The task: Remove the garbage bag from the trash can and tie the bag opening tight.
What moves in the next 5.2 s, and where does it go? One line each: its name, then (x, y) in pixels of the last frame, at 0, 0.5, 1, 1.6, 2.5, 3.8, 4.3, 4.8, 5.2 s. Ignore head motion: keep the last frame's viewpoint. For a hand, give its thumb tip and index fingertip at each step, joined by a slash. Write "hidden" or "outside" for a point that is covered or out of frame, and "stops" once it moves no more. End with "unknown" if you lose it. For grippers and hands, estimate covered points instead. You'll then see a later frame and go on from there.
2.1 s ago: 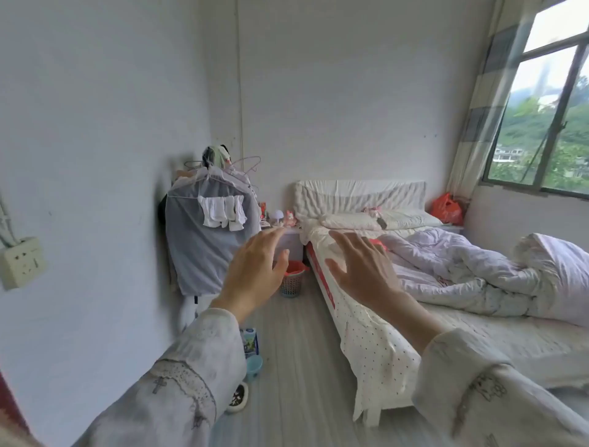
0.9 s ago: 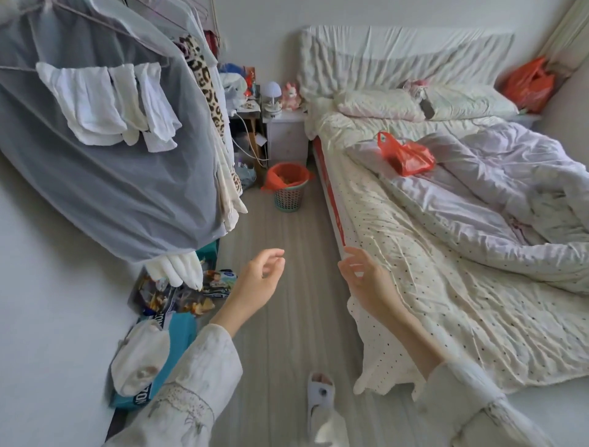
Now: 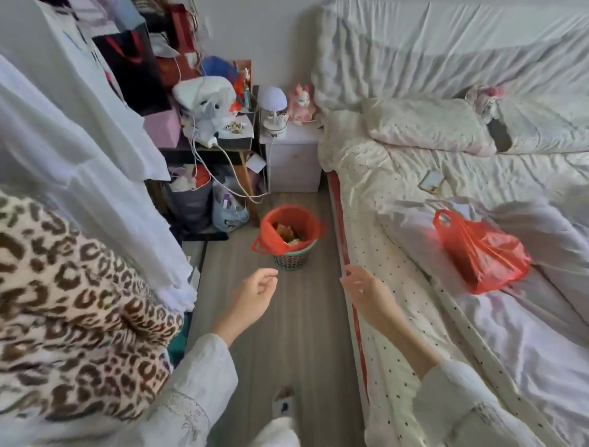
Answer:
red plastic garbage bag: (289, 230) (289, 230) (289, 230) (289, 226) (289, 228) (290, 208) (287, 194) (281, 177) (278, 218)
left hand: (274, 279)/(279, 273) (271, 225)/(273, 226) (278, 247)/(280, 242) (277, 249)/(278, 250) (265, 243)/(263, 240) (283, 190)/(284, 192) (280, 165)/(284, 167) (257, 151)/(262, 153) (256, 184)/(258, 188)
right hand: (343, 276)/(343, 264) (318, 211)/(318, 211) (308, 236)/(304, 233) (306, 242)/(307, 247) (317, 232)/(317, 231) (304, 199)/(301, 199) (304, 181)/(300, 183) (300, 155)/(295, 159) (299, 187)/(294, 195)

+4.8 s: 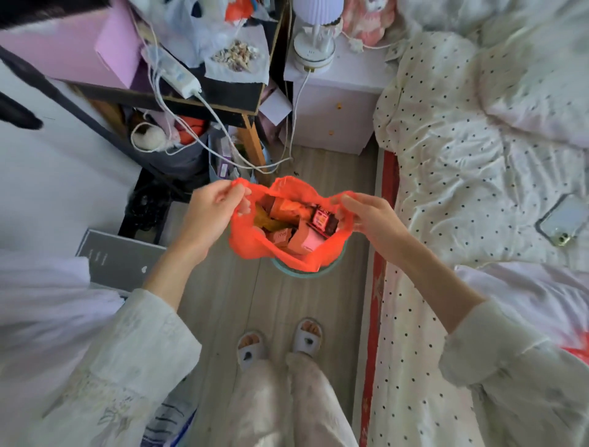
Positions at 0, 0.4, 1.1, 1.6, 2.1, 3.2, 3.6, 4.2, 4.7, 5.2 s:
red plastic garbage bag: (293, 224) (267, 332) (271, 388) (279, 347) (280, 342) (279, 336) (275, 337) (282, 332) (272, 329) (271, 345)
left hand: (242, 184)/(253, 192) (221, 293)/(226, 297) (250, 367)/(254, 366) (262, 316)/(263, 310) (260, 313)/(261, 319) (259, 311)/(263, 317) (242, 305)/(247, 314) (257, 316)/(262, 314) (249, 304)/(252, 314) (257, 315)/(255, 324)
right hand: (338, 198)/(326, 202) (316, 309)/(304, 313) (309, 367)/(302, 378) (302, 318)/(305, 312) (314, 321)/(314, 310) (282, 324)/(290, 310) (309, 312)/(295, 326) (311, 315)/(301, 325) (311, 315)/(302, 330) (296, 320)/(293, 329)

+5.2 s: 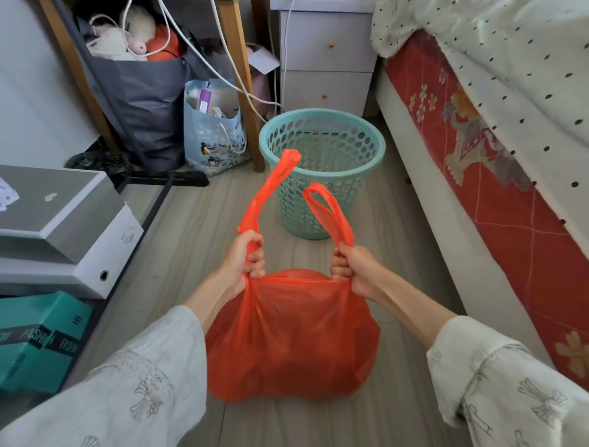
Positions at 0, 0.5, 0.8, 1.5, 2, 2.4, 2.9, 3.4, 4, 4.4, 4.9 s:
red plastic garbage bag: (293, 332) (293, 338) (293, 342) (294, 336) (294, 328) (294, 324) (282, 310) (293, 317) (276, 322) (279, 325) (284, 315)
left hand: (261, 237)/(259, 245) (280, 245)/(276, 265) (305, 266)/(290, 280) (289, 262)/(291, 268) (288, 226)/(298, 223) (269, 214)/(280, 223) (223, 230)/(225, 230) (191, 239)/(200, 246) (248, 221)/(249, 223) (247, 253)/(256, 258) (268, 229)/(276, 245)
right hand: (336, 245)/(335, 252) (304, 242)/(315, 255) (330, 228)/(325, 250) (313, 247)/(312, 249) (312, 237)/(315, 235) (303, 245)/(298, 238) (358, 248)/(373, 245) (403, 265)/(400, 259) (347, 209)/(329, 223) (350, 223)/(333, 237) (342, 245)/(325, 263)

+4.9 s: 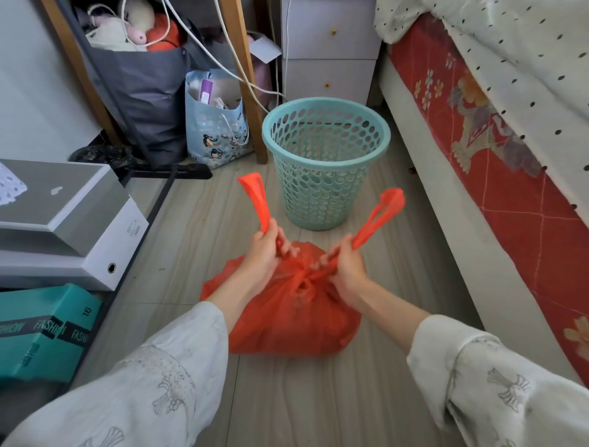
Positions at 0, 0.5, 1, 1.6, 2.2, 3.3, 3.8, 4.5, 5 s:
red plastic garbage bag: (290, 304) (346, 328) (307, 306) (306, 338) (325, 303) (316, 353) (319, 348) (317, 350) (331, 337)
left hand: (272, 219)/(281, 235) (332, 204)/(332, 226) (295, 226)/(301, 239) (302, 239)/(290, 234) (334, 260)/(320, 278) (324, 303)/(327, 293) (325, 289)/(326, 292) (323, 285)/(321, 287) (319, 286)/(316, 281)
right hand: (347, 235)/(331, 253) (399, 208)/(386, 228) (326, 251)/(323, 259) (304, 254)/(308, 274) (332, 242)/(333, 263) (330, 299)/(321, 298) (329, 287)/(336, 269) (327, 278)/(325, 272) (324, 286)/(325, 273)

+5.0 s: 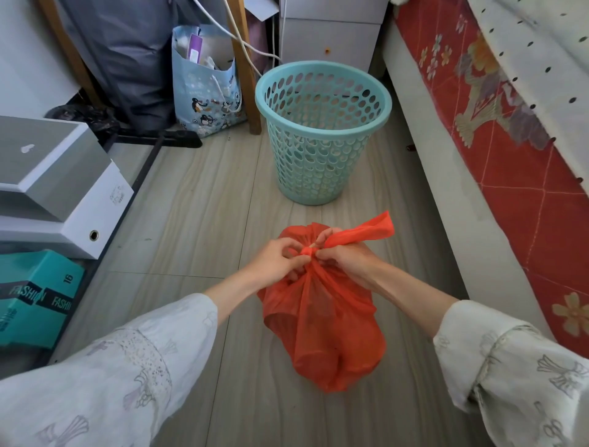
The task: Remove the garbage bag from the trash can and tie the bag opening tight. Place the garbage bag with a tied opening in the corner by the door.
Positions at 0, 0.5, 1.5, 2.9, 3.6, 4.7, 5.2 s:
red plastic garbage bag: (320, 309) (327, 309) (364, 233) hidden hidden hidden hidden
left hand: (310, 258)/(307, 253) (313, 259)/(303, 262) (305, 261)/(295, 268) unknown
right hand: (316, 258)/(316, 245) (321, 243)/(325, 248) (363, 207)/(365, 207) unknown

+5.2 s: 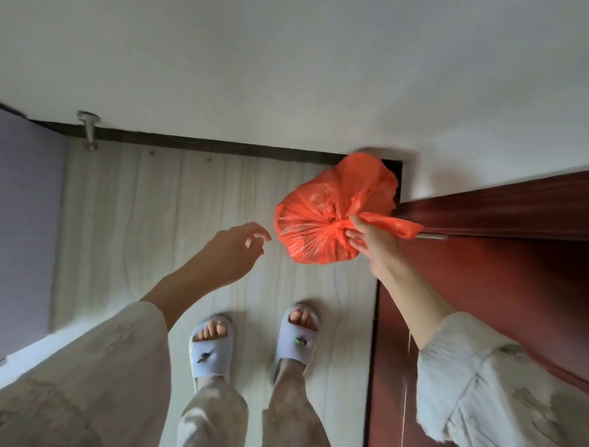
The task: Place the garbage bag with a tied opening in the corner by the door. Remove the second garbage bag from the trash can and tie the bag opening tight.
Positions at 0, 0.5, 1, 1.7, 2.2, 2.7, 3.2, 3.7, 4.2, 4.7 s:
left hand: (259, 235)/(271, 238) (236, 254)/(247, 258) outside unknown
right hand: (348, 219)/(347, 225) (349, 212)/(346, 213) outside unknown

